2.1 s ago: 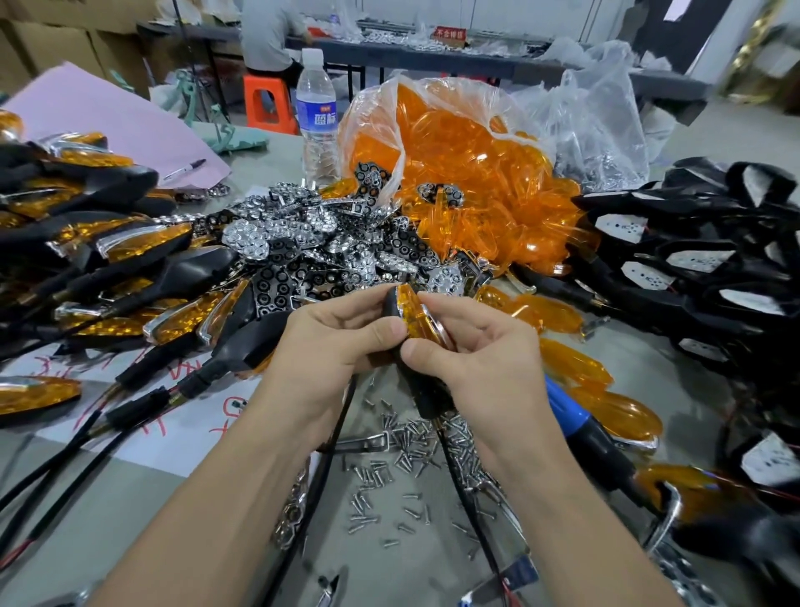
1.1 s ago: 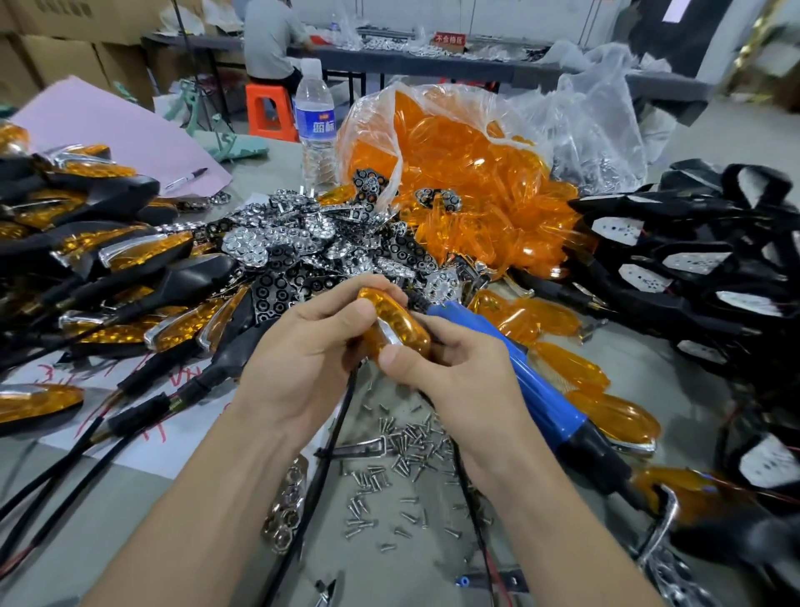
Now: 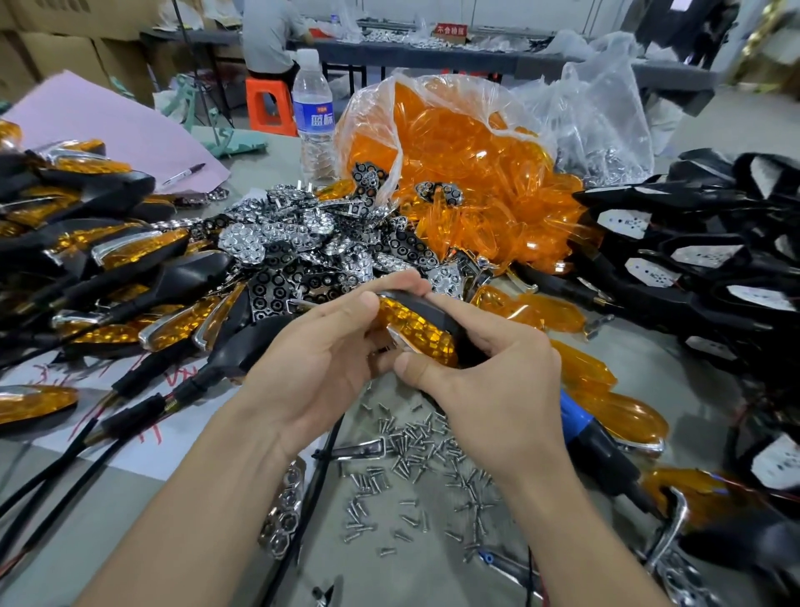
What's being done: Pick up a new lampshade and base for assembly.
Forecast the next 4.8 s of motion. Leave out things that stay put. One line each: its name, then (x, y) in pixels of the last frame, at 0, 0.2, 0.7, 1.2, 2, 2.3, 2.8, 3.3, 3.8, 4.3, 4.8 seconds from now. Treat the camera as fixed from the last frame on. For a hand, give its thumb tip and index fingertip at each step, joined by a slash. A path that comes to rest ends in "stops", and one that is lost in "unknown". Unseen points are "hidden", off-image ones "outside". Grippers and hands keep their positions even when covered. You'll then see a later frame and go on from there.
black turn signal with amber lens: (419, 329) (433, 339) (422, 325) (413, 339) (421, 330) (411, 330) (495, 306) (500, 319) (490, 353) (489, 331) (475, 322)
left hand: (377, 296)/(417, 287) (397, 305)/(428, 304) (381, 293)/(427, 276) (388, 302)/(445, 307) (402, 288)/(441, 309) (387, 289)/(436, 311) (464, 352)/(462, 277) (482, 361)/(481, 310) (485, 402)/(487, 322) (461, 371)/(471, 315) (447, 355)/(447, 294)
right hand: (387, 360)/(406, 293) (403, 372)/(416, 309) (403, 362)/(416, 289) (386, 375)/(386, 306) (388, 344)/(391, 308) (381, 347)/(384, 310) (482, 331)/(473, 279) (494, 342)/(475, 299) (466, 395)/(458, 321) (452, 366)/(468, 300) (500, 316)/(493, 279)

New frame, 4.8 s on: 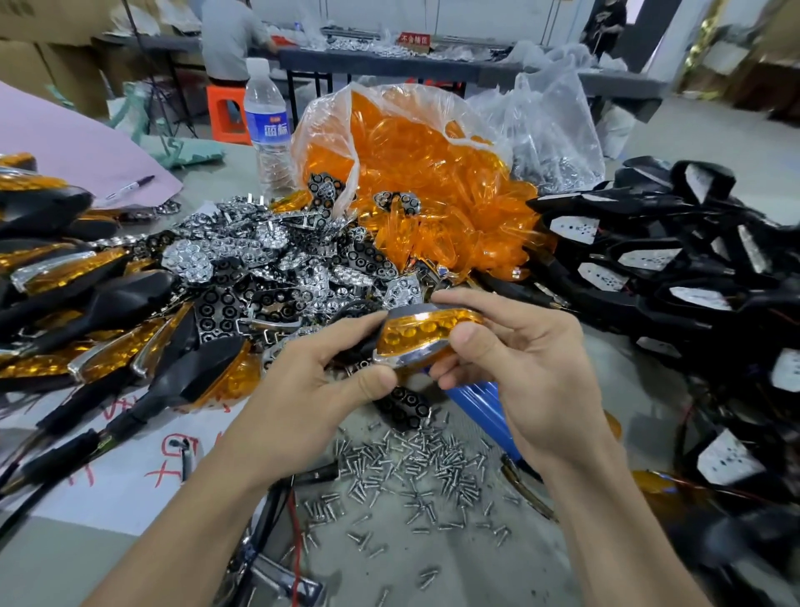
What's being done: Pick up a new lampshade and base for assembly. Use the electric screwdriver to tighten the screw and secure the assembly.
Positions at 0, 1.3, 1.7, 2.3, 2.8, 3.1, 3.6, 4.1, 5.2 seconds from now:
black turn signal with amber lens: (425, 335) (371, 325) (380, 327) (370, 325) (378, 335) (382, 336) (378, 350) (286, 311) (310, 319)
blue electric screwdriver: (490, 413) (490, 413) (490, 413) (490, 413) (490, 413) (490, 413) (490, 413) (479, 334) (548, 299)
left hand: (398, 369)/(399, 307) (399, 362)/(378, 281) (415, 374)/(402, 286) (400, 363)/(384, 309) (408, 377)/(378, 322) (413, 383)/(384, 334) (394, 368)/(395, 346) (291, 302)/(311, 309) (339, 330)/(327, 311)
right hand: (448, 329)/(439, 292) (396, 421)/(398, 407) (385, 432)/(412, 429) (418, 339)/(419, 333) (416, 346)/(412, 343) (404, 351)/(411, 351) (443, 313)/(451, 358) (473, 362)/(490, 319) (523, 299)/(529, 277)

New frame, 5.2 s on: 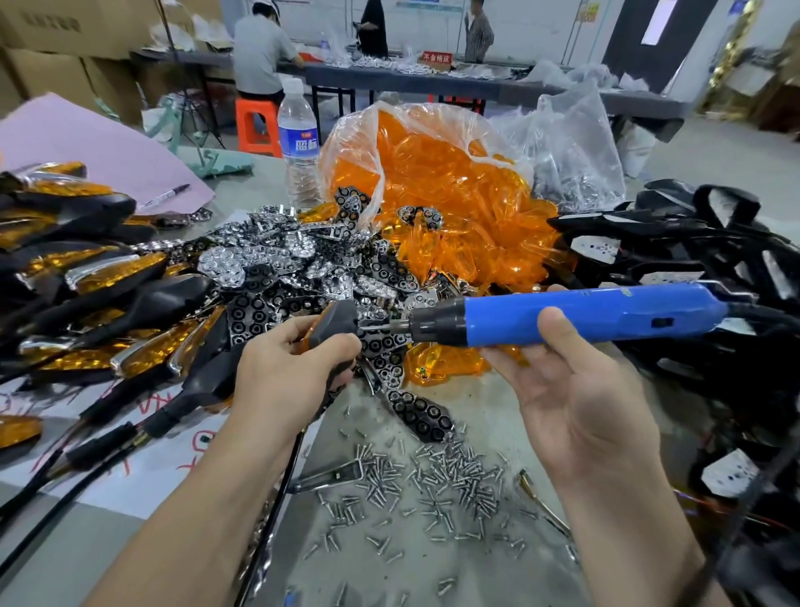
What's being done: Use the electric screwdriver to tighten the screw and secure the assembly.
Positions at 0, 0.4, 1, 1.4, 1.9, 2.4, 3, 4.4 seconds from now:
black turn signal with amber lens: (330, 328) (332, 331) (322, 334) (323, 344) (326, 380) (315, 341) (186, 267) (129, 259)
blue electric screwdriver: (562, 317) (550, 317) (546, 309) (545, 311) (512, 336) (481, 359) (483, 423) (462, 459)
left hand: (357, 340)/(347, 321) (366, 342)/(359, 320) (354, 342)/(348, 319) (354, 355)/(348, 345) (346, 368)/(345, 389) (318, 322)/(352, 350) (195, 295)/(200, 237) (333, 334)/(335, 284)
right hand: (537, 316)/(543, 294) (528, 314)/(542, 300) (487, 329)/(508, 282) (487, 337)/(507, 285) unknown

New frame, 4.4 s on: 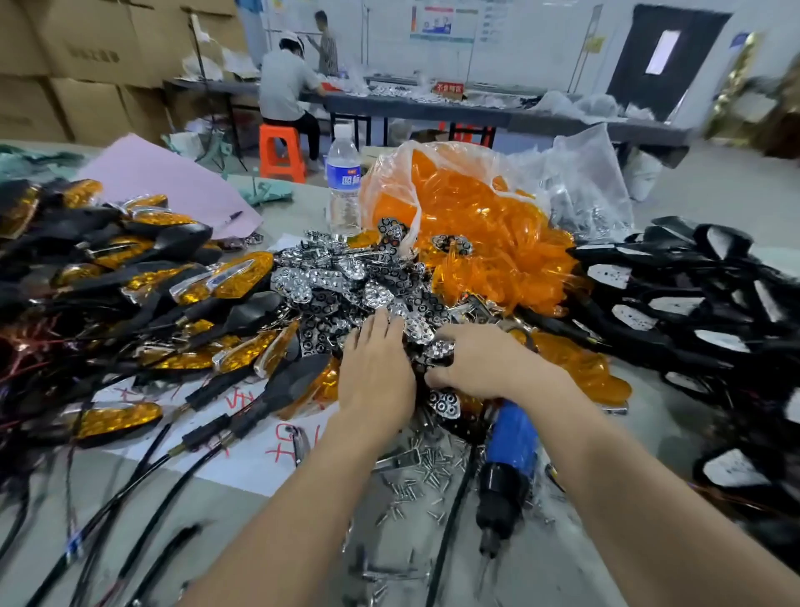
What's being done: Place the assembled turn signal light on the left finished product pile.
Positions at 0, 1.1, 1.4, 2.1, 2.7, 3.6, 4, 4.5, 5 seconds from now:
amber lampshade lens: hidden hidden hidden (437, 355) (488, 388) (478, 395) (476, 354) (448, 344) (452, 347)
chrome trim strip: hidden (472, 323) (476, 346) (497, 356) (489, 348) (529, 327) (497, 326) (478, 342) (469, 339)
left hand: (395, 347)/(396, 305) (440, 355)/(441, 341) (416, 336)/(414, 315) (418, 345)/(439, 343) (478, 352)/(490, 333) (459, 397)/(464, 404) (484, 384)/(467, 351) (448, 352)/(452, 340) (454, 349)/(463, 323)
right hand: (423, 374)/(437, 330) (478, 322)/(473, 328) (470, 334)/(465, 318) (486, 359)/(501, 339) (483, 350)/(495, 351) (537, 344)/(528, 350) (505, 337)/(506, 333) (483, 353)/(484, 349) (480, 354)/(485, 331)

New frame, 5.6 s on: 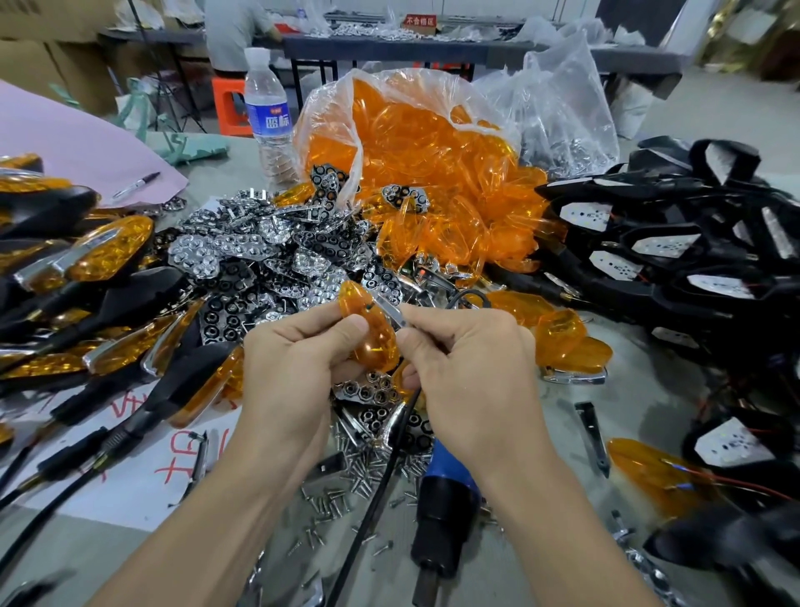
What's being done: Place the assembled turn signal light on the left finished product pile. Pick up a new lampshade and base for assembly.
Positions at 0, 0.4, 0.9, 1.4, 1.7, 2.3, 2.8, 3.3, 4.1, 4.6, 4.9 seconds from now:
amber lampshade lens: (369, 325) (374, 328) (363, 331) (353, 313) (363, 313) (307, 453) stops
chrome trim strip: (389, 312) (393, 316) (378, 325) (369, 325) (375, 327) hidden hidden hidden hidden hidden hidden
black lamp base with cable: hidden hidden hidden hidden hidden hidden hidden (672, 336) (609, 327) (556, 283) (433, 334)
left hand: (369, 326)/(375, 303) (366, 326)/(378, 316) (360, 329)/(370, 316) (350, 302)/(349, 293) (363, 302)/(364, 300) (277, 274)/(302, 266) (376, 340)/(397, 331) (402, 374)/(431, 361) (440, 395)/(439, 373) (437, 380)/(448, 350) (440, 336)/(443, 313)
right hand: (407, 327)/(397, 312) (408, 332)/(412, 322) (391, 343)/(414, 386) (390, 329)/(397, 302) (382, 334)/(371, 349) (358, 422)/(337, 357) (422, 407)/(400, 408) (481, 353)/(461, 359) (659, 330)/(634, 318) (579, 304)/(578, 325) (458, 360)/(449, 356)

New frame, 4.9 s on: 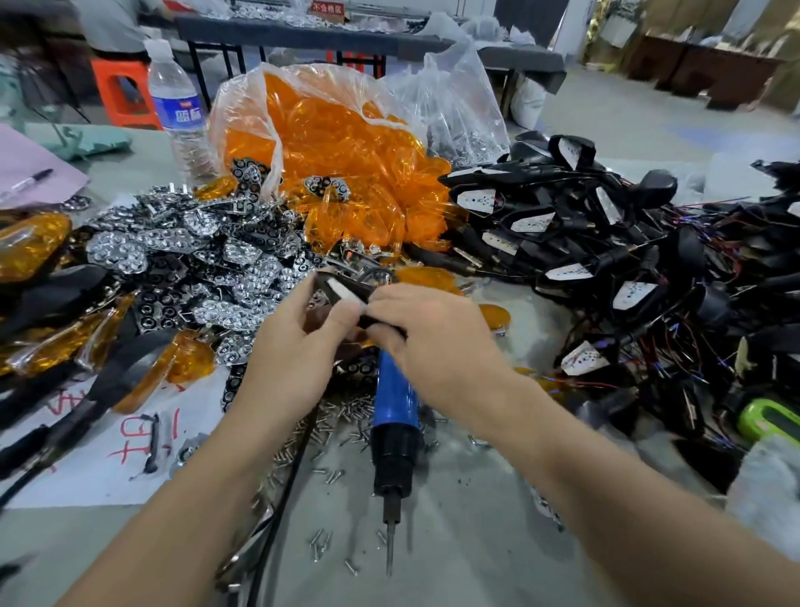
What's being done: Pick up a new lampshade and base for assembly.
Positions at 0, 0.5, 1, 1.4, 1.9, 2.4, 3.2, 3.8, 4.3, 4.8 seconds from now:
black lamp base with cable: (344, 294) (296, 304) (231, 293) (244, 307) (265, 304) (279, 330) (284, 323) (284, 327) (290, 327) (281, 328)
chrome reflector plate: hidden hidden hidden (303, 262) (297, 295) (296, 320) (297, 318) (293, 324) (299, 328) (289, 326)
left hand: (354, 300)/(356, 284) (299, 303)/(306, 273) (238, 285)/(260, 261) (250, 297)/(266, 287) (278, 297)/(292, 260) (295, 294)/(305, 276) (294, 288)/(300, 282) (280, 304)/(296, 279) (281, 287)/(305, 283) (269, 278)/(286, 280)
right hand: (372, 320)/(365, 319) (355, 312)/(331, 301) (284, 310)/(292, 312) (318, 270)/(327, 276) (311, 300)/(307, 300) (307, 325)/(311, 338) (272, 332)/(281, 279) (284, 331)/(287, 309) (301, 314)/(282, 315) (293, 340)/(282, 306)

